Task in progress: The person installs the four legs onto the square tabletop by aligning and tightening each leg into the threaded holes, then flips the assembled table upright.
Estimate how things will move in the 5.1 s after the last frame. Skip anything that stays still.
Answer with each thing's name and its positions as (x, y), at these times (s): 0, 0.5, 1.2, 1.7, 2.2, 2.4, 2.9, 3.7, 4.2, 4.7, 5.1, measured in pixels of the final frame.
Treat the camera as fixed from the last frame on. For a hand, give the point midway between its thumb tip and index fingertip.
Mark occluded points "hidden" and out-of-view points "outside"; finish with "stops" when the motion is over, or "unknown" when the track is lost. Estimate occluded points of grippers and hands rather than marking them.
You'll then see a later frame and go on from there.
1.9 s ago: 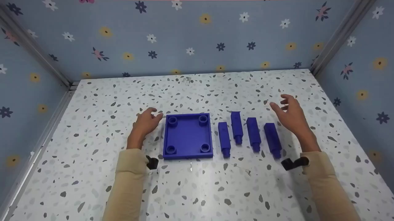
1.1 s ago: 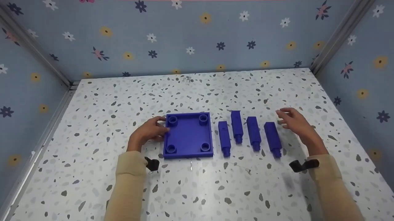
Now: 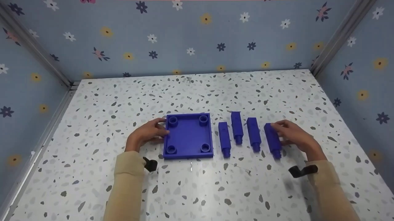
blue square table leg with threaded end: (273, 139) (273, 140) (275, 139) (274, 134) (271, 130) (268, 127) (256, 119) (238, 111) (224, 109) (213, 111) (206, 112)
right hand: (268, 122) (266, 127) (270, 125) (270, 119) (267, 114) (265, 112) (254, 104) (237, 98) (223, 96) (212, 99) (205, 101)

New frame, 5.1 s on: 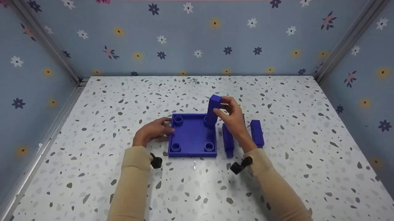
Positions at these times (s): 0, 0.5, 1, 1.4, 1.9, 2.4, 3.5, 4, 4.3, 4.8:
blue square table leg with threaded end: (212, 112) (205, 113) (198, 112) (193, 111) (188, 110) (183, 109) (179, 108) stops
right hand: (211, 101) (203, 103) (196, 102) (191, 101) (186, 100) (182, 100) (177, 99) (175, 101) stops

